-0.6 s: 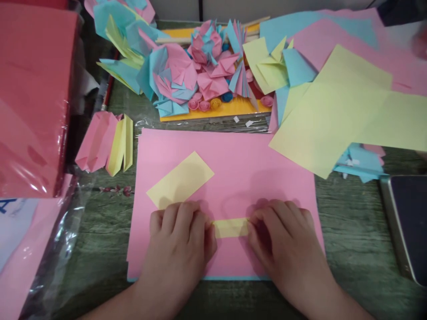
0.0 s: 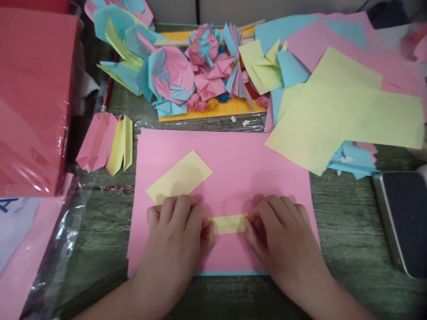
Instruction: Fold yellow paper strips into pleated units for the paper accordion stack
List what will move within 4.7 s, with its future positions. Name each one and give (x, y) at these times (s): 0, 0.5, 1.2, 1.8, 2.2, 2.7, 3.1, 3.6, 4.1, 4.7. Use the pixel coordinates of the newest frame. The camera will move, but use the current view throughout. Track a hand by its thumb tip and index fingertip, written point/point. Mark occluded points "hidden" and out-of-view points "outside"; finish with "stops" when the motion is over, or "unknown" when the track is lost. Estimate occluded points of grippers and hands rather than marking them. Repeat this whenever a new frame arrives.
folded yellow paper strip: (228, 224) (226, 222) (227, 222) (227, 220) (227, 222) (228, 223) (234, 228) (235, 242) (236, 230) (235, 232)
left hand: (203, 219)/(201, 226) (204, 227)/(234, 223) (223, 261)/(234, 232) (247, 271)/(237, 228) (245, 267)/(237, 225) (238, 262)/(236, 224) (215, 234)/(217, 237) (209, 241)/(224, 245) (223, 264)/(233, 246) (211, 252)/(219, 242)
right hand: (250, 219)/(255, 222) (252, 218)/(253, 217) (250, 221)/(251, 218) (249, 221)/(252, 218) (252, 222)/(252, 220) (258, 222)/(249, 215) (257, 222)/(247, 213) (253, 234)/(257, 239) (249, 261)/(239, 242) (262, 219)/(253, 213)

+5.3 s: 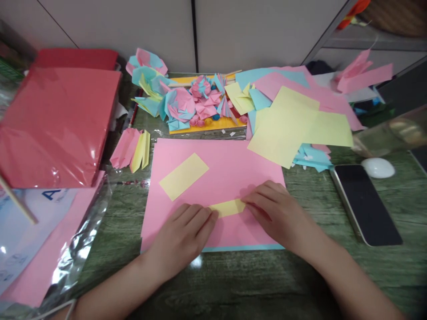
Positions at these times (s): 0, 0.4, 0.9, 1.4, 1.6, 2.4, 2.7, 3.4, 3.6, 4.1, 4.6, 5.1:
left hand: (209, 224)/(217, 215) (207, 221)/(217, 210) (214, 219)/(217, 211) (209, 218)/(217, 209) (213, 217)/(216, 208) (227, 235)/(227, 204) (228, 232)/(229, 204) (202, 216)/(213, 204) (204, 215)/(213, 207) (207, 214)/(214, 209) (209, 209)/(211, 205) (210, 208)/(209, 206)

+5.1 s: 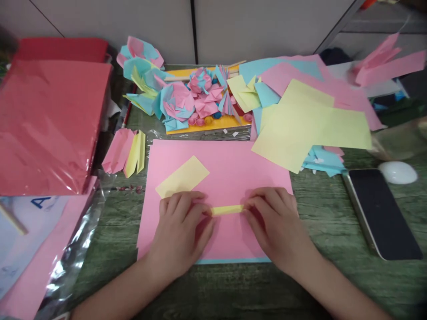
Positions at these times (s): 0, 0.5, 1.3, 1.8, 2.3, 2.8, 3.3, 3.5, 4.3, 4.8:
left hand: (210, 218)/(210, 215) (211, 209)/(209, 211) (210, 210)/(206, 213) (206, 212)/(210, 209) (212, 219)/(226, 214) (221, 243)/(232, 218) (234, 245)/(236, 218) (233, 245)/(236, 219) (215, 230)/(224, 212) (212, 222)/(220, 212)
right hand: (250, 211)/(246, 210) (248, 209)/(247, 209) (245, 210)/(248, 209) (248, 207)/(250, 206) (249, 208)/(250, 206) (248, 208)/(250, 209) (246, 212)/(250, 210) (248, 209)/(252, 209) (247, 209)/(252, 208) (239, 222)/(240, 211)

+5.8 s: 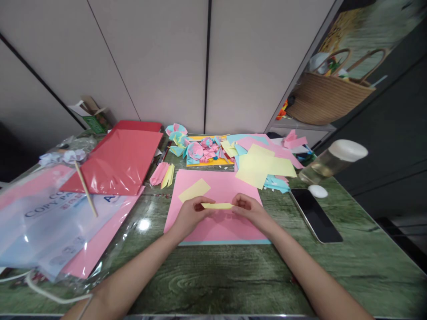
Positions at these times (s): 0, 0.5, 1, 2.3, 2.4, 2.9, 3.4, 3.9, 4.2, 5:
folded yellow paper strip: (218, 206) (221, 208) (218, 203) (221, 203) (221, 204) (218, 207) (220, 210) (222, 210) (225, 209) (224, 214)
left hand: (215, 210)/(214, 204) (218, 213)/(216, 208) (214, 208)/(213, 194) (214, 209)/(215, 203) (213, 209)/(215, 204) (214, 208)/(212, 199) (216, 209)/(217, 208) (215, 210)/(218, 212) (220, 214)/(220, 204) (221, 218)/(217, 225)
right hand: (232, 207)/(235, 207) (234, 203)/(237, 208) (231, 206)/(235, 206) (231, 209)/(234, 203) (230, 213)/(232, 202) (228, 211)/(226, 208) (228, 212)/(226, 209) (232, 210)/(229, 211) (231, 207)/(232, 203) (228, 214)/(228, 215)

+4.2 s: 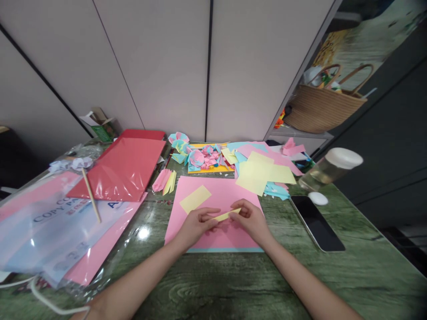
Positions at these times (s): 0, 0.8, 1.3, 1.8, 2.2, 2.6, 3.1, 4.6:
folded yellow paper strip: (225, 216) (224, 221) (223, 214) (181, 197) (173, 182) (171, 181) stops
yellow paper rectangle: (195, 198) (195, 198) (195, 198) (195, 198) (195, 198) (195, 198) (195, 198) (220, 205)
left hand: (221, 220)/(221, 211) (222, 224)/(218, 231) (218, 217)/(216, 223) (189, 194)/(188, 195) (175, 191)/(178, 181) (171, 188)/(168, 181) (190, 196)/(188, 187) (208, 222)/(214, 222)
right hand: (231, 214)/(232, 209) (228, 221)/(228, 221) (235, 212)/(235, 213) (240, 202)/(237, 196) (235, 212)/(231, 210) (234, 213)/(231, 213) (234, 215)/(230, 214) (236, 217)/(235, 220)

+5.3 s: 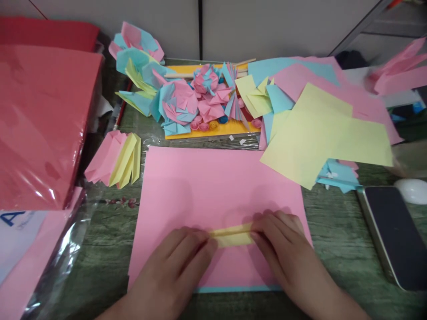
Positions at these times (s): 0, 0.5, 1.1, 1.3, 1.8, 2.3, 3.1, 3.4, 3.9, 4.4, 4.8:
left hand: (202, 264)/(219, 249) (239, 312)/(240, 266) (235, 306)/(241, 263) (237, 308)/(241, 264) (242, 317)/(243, 262) (238, 306)/(242, 263) (232, 297)/(241, 264) (240, 306)/(241, 263) (247, 312)/(242, 264) (247, 315)/(244, 261) (247, 319)/(245, 261)
right hand: (255, 234)/(254, 240) (254, 238)/(251, 235) (254, 237)/(253, 231) (253, 234)/(256, 234) (249, 229)/(257, 235) (248, 227)/(257, 235) (249, 226)/(254, 233) (250, 227)/(256, 231) (250, 228)/(257, 230) (254, 225)/(255, 219) (251, 236)/(256, 221)

